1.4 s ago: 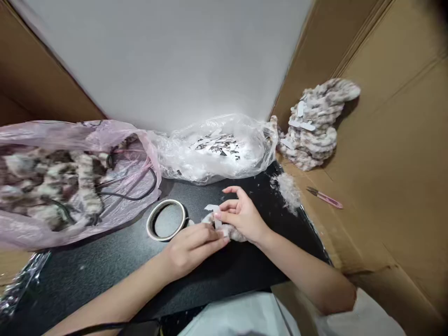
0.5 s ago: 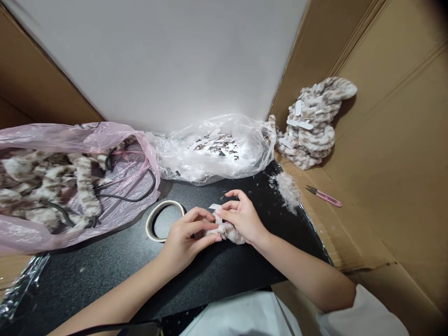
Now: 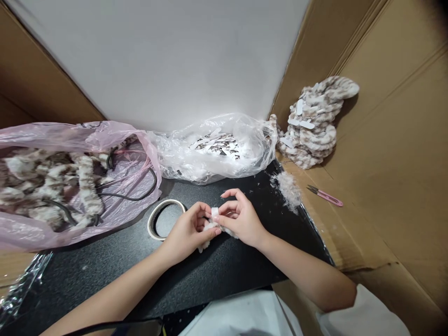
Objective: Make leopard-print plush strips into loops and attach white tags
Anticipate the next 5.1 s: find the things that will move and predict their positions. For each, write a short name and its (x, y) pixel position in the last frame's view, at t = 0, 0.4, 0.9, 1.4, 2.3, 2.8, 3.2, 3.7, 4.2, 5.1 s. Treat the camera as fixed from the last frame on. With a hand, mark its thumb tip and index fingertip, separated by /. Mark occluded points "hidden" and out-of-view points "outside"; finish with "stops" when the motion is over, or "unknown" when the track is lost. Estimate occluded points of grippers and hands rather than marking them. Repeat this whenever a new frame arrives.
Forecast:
leopard-print plush loop with white tag: (216, 229) (209, 230) (211, 227) (215, 218) (209, 227) (225, 233) (225, 230) (219, 226) stops
left hand: (222, 228)/(213, 219) (220, 222)/(211, 221) (212, 223)/(208, 220) (209, 222)/(206, 227) (212, 223)/(202, 221) (209, 239)/(222, 235) (216, 243)/(224, 241) (217, 231)/(220, 233) (217, 225)/(207, 230) (217, 224)/(211, 223)
right hand: (213, 221)/(223, 200) (219, 227)/(214, 220) (220, 228)/(216, 223) (218, 222)/(231, 213) (217, 229)/(215, 227) (212, 219)/(216, 229) (213, 227)/(222, 210) (211, 222)/(226, 211) (214, 224)/(224, 216) (214, 226)/(221, 218)

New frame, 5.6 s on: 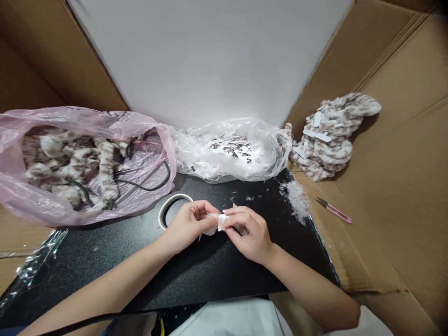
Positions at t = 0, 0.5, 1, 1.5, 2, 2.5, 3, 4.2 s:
leopard-print plush loop with white tag: (220, 223) (212, 232) (226, 242) (228, 254) (227, 249) (221, 256) (221, 266) (220, 238)
left hand: (224, 220)/(218, 218) (220, 222)/(218, 221) (219, 217)/(219, 210) (221, 221)/(217, 226) (220, 220)/(215, 226) (223, 219)/(212, 223) (226, 227)/(217, 231) (219, 214)/(216, 222)
right hand: (228, 226)/(224, 228) (226, 230)/(221, 235) (226, 225)/(237, 219) (227, 221)/(241, 209) (228, 222)/(235, 224) (228, 231)/(228, 233) (224, 237)/(225, 230) (226, 224)/(224, 233)

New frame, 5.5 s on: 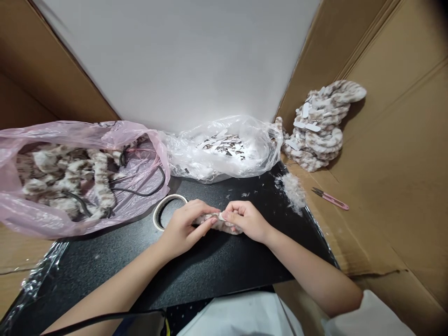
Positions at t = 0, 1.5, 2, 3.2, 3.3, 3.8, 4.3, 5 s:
leopard-print plush loop with white tag: (220, 224) (219, 247) (219, 241) (222, 247) (222, 247) (225, 244) stops
left hand: (214, 219)/(220, 215) (218, 213)/(209, 219) (221, 222)/(214, 215) (221, 221)/(211, 220) (222, 221)/(211, 220) (222, 225)/(213, 223) (217, 230)/(221, 229) (219, 225)/(217, 226)
right hand: (220, 214)/(228, 222) (226, 218)/(218, 219) (220, 220)/(220, 221) (223, 221)/(222, 226) (224, 220)/(223, 226) (226, 212)/(225, 218) (222, 219)/(221, 211) (224, 213)/(225, 211)

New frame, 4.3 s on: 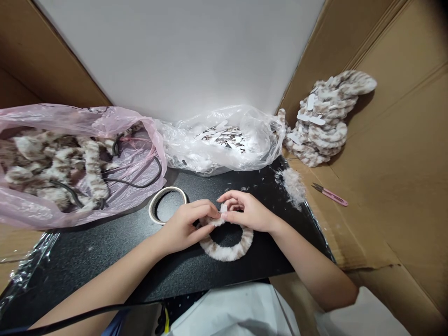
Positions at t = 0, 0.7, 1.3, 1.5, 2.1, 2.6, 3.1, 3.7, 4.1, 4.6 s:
leopard-print plush loop with white tag: (225, 236) (224, 235) (219, 238) (217, 241) (215, 241) (216, 241) (219, 245) (217, 231) (223, 239) (211, 247)
left hand: (215, 224)/(220, 223) (217, 219)/(216, 220) (221, 214)/(212, 213) (219, 211)/(211, 211) (219, 213)/(213, 213) (218, 215)/(212, 215) (212, 205)/(212, 196) (205, 202)/(205, 193) (218, 220)/(225, 208) (215, 212)/(218, 209)
right hand: (221, 213)/(219, 204) (223, 207)/(224, 205) (224, 213)/(218, 217) (224, 215)/(219, 217) (225, 214)/(231, 215) (220, 216)/(231, 201) (222, 221)/(228, 206) (226, 213)/(233, 197) (226, 220)/(230, 202) (226, 213)/(223, 207)

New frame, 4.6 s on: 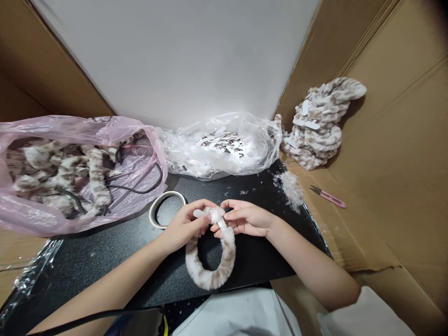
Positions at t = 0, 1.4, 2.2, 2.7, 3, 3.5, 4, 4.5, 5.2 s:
leopard-print plush loop with white tag: (211, 250) (287, 179) (340, 91) (345, 86) stops
leopard-print plush strip: (97, 178) (97, 178) (97, 178) (97, 178) (89, 177) (68, 128) (215, 175) (211, 190) (195, 173)
left hand: (214, 216)/(218, 213) (202, 202)/(213, 201) unknown
right hand: (225, 216)/(223, 211) (287, 157)/(282, 155) (347, 96)/(342, 89) (281, 173)/(279, 171) (265, 189)/(262, 189) (259, 189)/(255, 190) (217, 198)/(219, 177) (225, 190)/(218, 198) (233, 193)/(241, 194)

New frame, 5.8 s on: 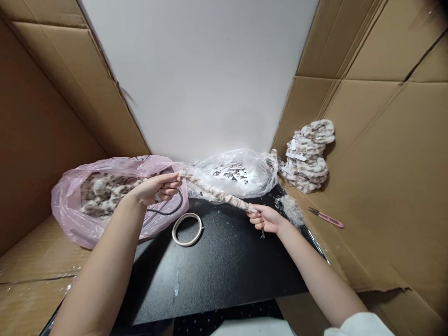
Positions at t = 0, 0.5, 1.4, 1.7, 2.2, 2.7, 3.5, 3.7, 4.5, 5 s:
leopard-print plush strip: (217, 193) (203, 187) (197, 228) (207, 206) (195, 202) (202, 198) (145, 205) (126, 194) (123, 184) (125, 184)
left hand: (181, 174)/(175, 181) (152, 160)/(148, 164) (195, 195)/(185, 206) (180, 188)/(168, 199) (158, 187)/(160, 191) unknown
right hand: (246, 204)/(253, 212) (242, 214)/(248, 218) (193, 190)/(192, 200) (203, 205)/(212, 214) (243, 220)/(252, 228) (254, 203)/(260, 213) (202, 236)/(205, 215) (247, 223)/(249, 206) (191, 220)/(197, 202) (247, 217)/(252, 203)

